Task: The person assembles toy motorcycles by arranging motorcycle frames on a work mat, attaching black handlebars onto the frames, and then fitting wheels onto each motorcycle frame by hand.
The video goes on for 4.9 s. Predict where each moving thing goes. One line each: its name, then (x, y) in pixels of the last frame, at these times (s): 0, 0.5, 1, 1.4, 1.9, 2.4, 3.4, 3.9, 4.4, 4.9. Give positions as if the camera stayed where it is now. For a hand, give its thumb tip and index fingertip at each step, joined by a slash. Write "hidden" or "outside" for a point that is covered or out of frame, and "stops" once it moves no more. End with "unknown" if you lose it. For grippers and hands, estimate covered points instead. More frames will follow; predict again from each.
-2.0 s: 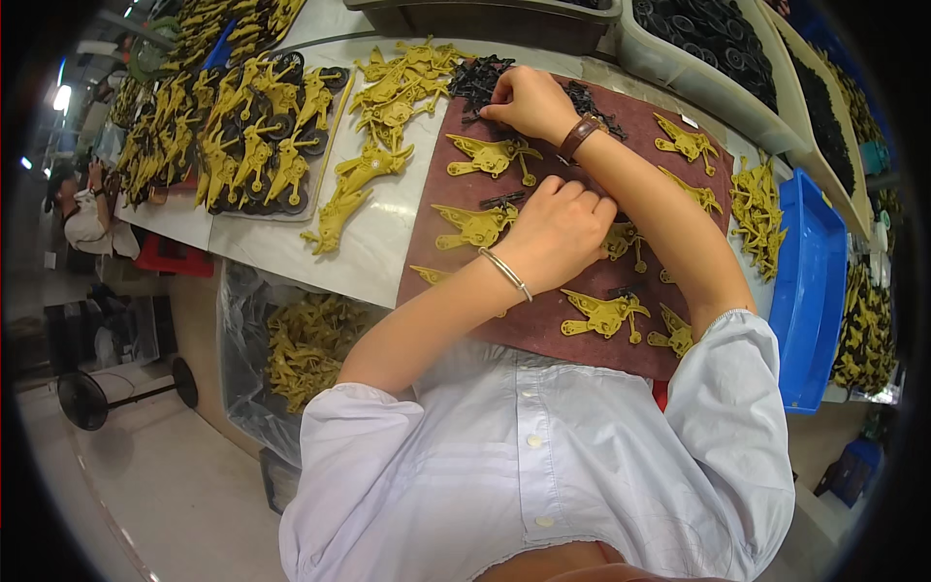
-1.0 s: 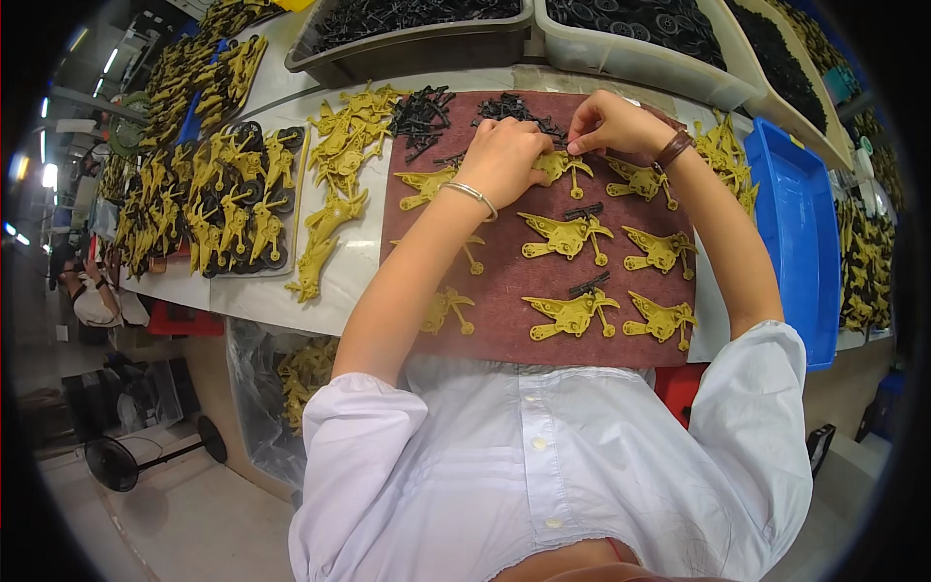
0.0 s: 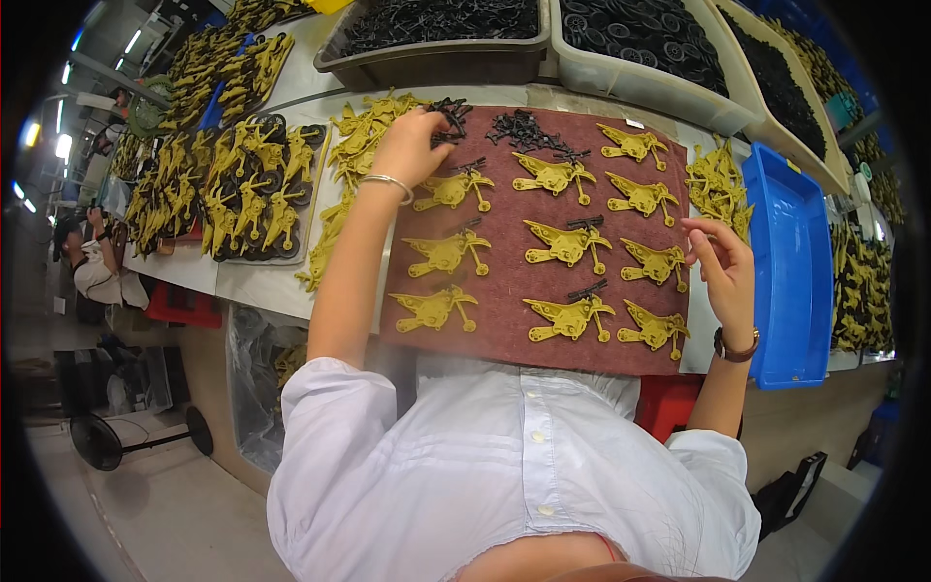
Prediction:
bunch of black toy handlebars: hidden (432, 139) (427, 130) (555, 138) (663, 155) hidden hidden (682, 151) (683, 154) hidden
left hand: (451, 151)/(446, 129) (433, 159)/(434, 134) (430, 146)/(429, 126) (532, 149)/(544, 124) (648, 136)/(652, 124) (632, 128)/(628, 124) (624, 142)/(634, 137) (678, 149)/(670, 151) (670, 159)/(667, 161) (645, 176)/(646, 168)
right hand: (692, 236)/(684, 226) (620, 218)/(617, 206) (606, 228)/(601, 222) (580, 118)/(547, 131) (685, 123)/(660, 126) (646, 162)/(630, 145) (640, 174)/(638, 175) (648, 169)/(676, 108) (647, 166)/(688, 119) (662, 224)/(647, 213)

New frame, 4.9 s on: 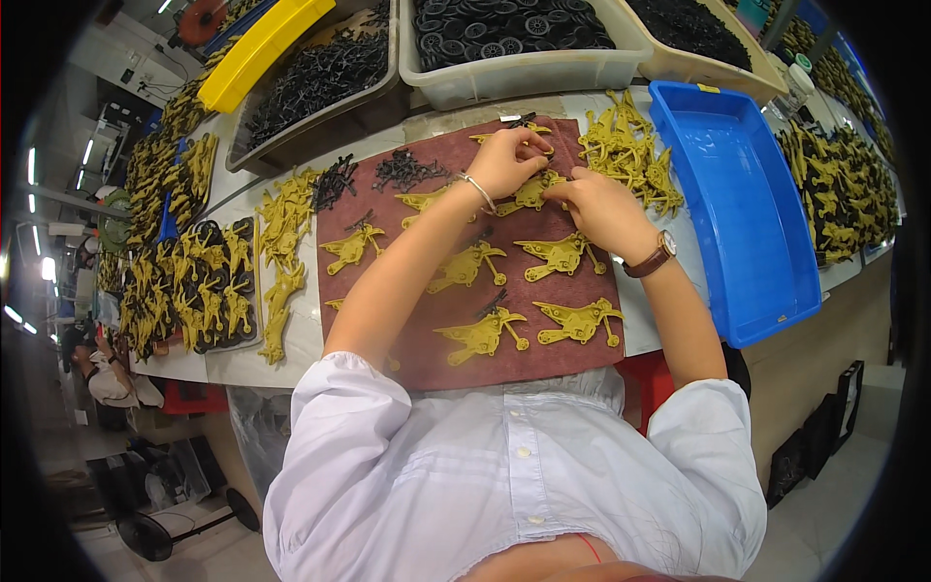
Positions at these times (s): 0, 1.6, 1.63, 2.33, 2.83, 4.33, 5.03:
bunch of black toy handlebars: hidden (587, 193) (589, 195) (616, 241) (603, 244) (630, 281) (625, 284)
left hand: (543, 165)/(544, 156) (597, 220)/(589, 217) (598, 225)/(592, 223) (566, 234)/(561, 228) (559, 271)/(560, 229) (566, 353)/(574, 322) (566, 343)/(579, 312)
right hand: (572, 207)/(553, 202) (566, 222)/(584, 167) (566, 227)/(585, 173) (588, 239)/(588, 230) (590, 238)/(592, 232) (626, 287)/(628, 262) (632, 300)/(623, 277)

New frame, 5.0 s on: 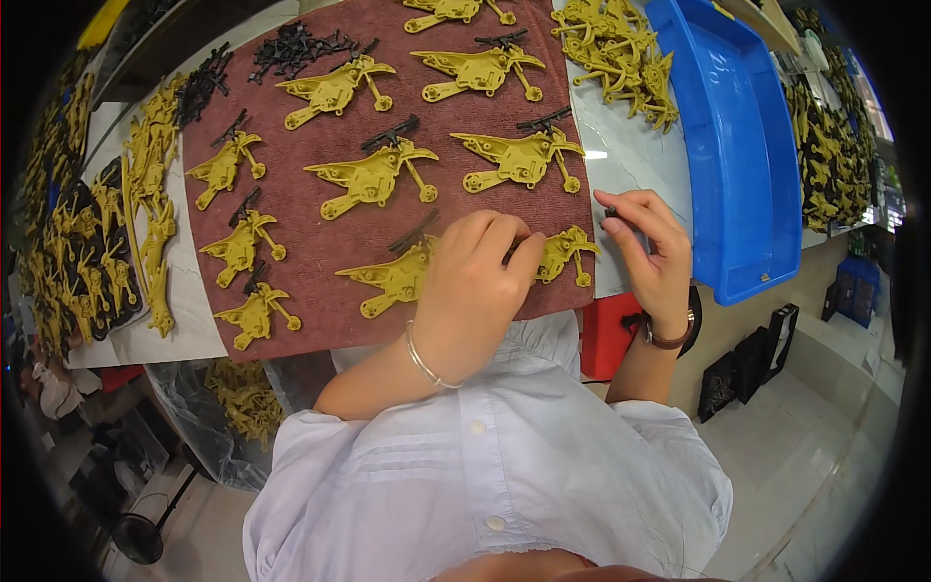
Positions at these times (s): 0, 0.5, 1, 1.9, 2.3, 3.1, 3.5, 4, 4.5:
bunch of black toy handlebars: (612, 214) (574, 224) (571, 222) (575, 218) (555, 230) stops
left hand: (518, 278)/(540, 241) (521, 281)/(540, 244) (526, 276)/(535, 244) (544, 263)/(547, 241) (544, 282)/(550, 251) (271, 277)/(250, 262) (246, 274)/(228, 263) (234, 284)/(217, 274) (230, 285)/(215, 275)
right hand: (606, 226)/(598, 197) (575, 233)/(573, 214) (580, 234)/(578, 212) (593, 220)/(607, 187) outside outside outside outside outside

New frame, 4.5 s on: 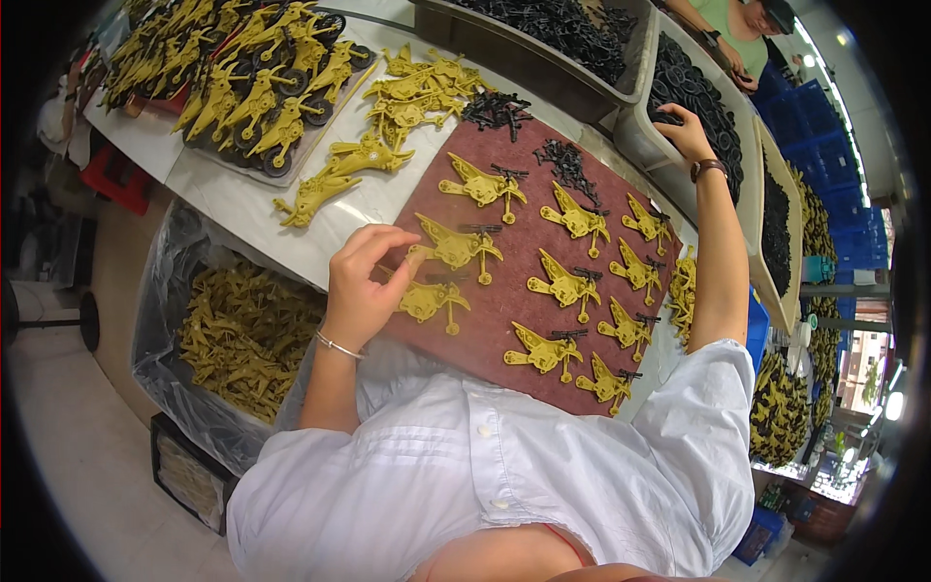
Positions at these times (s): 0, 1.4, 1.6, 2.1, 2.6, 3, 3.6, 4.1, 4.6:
stack of black toy wheels: (665, 118) (577, 204) (582, 221) (547, 235) (562, 239) (574, 254) (574, 293) (525, 317) (512, 321)
black toy wheel: hidden hidden hidden hidden (431, 199) (429, 226) (415, 245) stops
black toy wheel: hidden hidden hidden hidden hidden hidden hidden (476, 312) (453, 300)
left hand: (414, 258)/(411, 240) (441, 172)/(439, 156) (437, 180)/(437, 169) (502, 230)/(518, 197) (425, 199)/(430, 183) (422, 223)/(424, 209) (409, 245)/(407, 228) (461, 313)/(463, 288) (442, 308)/(444, 283)
right hand: (651, 126)/(656, 112) (581, 189)/(577, 180) (586, 204)/(579, 199) (515, 243)/(518, 215) (555, 229)/(549, 215) (581, 241)/(563, 225) (575, 287)/(563, 263) (493, 336)/(500, 303) (481, 312)/(486, 303)

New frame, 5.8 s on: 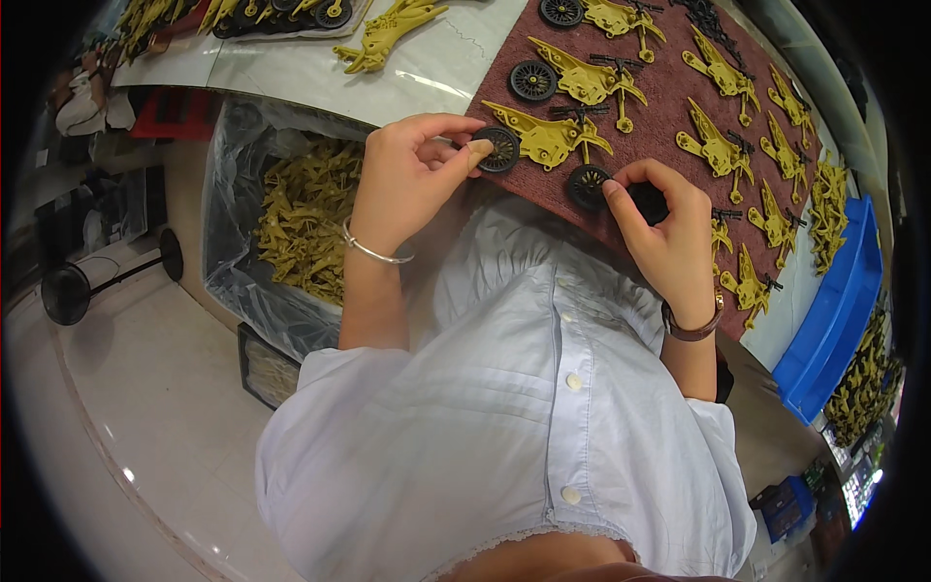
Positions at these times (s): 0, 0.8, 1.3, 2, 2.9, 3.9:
stack of black toy wheels: (646, 202) (677, 189) (656, 131) (696, 100) (661, 58) (687, 60)
black toy wheel: hidden hidden hidden (688, 86) (652, 50) (651, 57)
left hand: (482, 149)/(479, 126) (559, 182)/(571, 141) (512, 125)/(525, 78) (551, 95)/(581, 68) (550, 99)/(569, 72) (549, 99)/(564, 73)
right hand: (617, 190)/(626, 189) (655, 168)/(651, 154) (631, 135)/(632, 101) (670, 107)/(670, 79) (635, 54)/(635, 38) (666, 48)/(657, 24)

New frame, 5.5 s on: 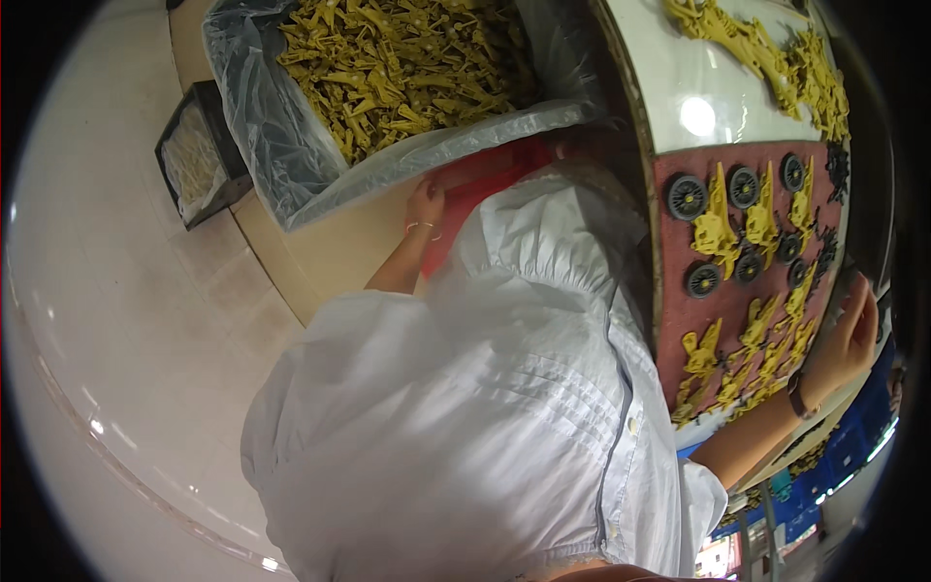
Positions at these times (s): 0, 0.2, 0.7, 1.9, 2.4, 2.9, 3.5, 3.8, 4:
red plastic stool: (477, 189) (473, 215) (458, 250) hidden hidden hidden (460, 222) (526, 329) (564, 395)
left hand: (442, 186)/(435, 182) (427, 215)/(421, 220) (412, 250)/(411, 249) (501, 166)/(495, 168) (503, 164)/(497, 166) (500, 171)/(495, 172) (446, 229)/(442, 224) (422, 243)/(419, 236) (404, 239)/(400, 232)
right hand: (849, 283)/(848, 275) (858, 201)/(853, 174) (487, 155)/(459, 117) (468, 187)/(472, 149) (484, 175)/(470, 150) (473, 167)/(462, 149) (478, 205)/(486, 148) (615, 320)/(628, 315) (573, 357)/(577, 358)

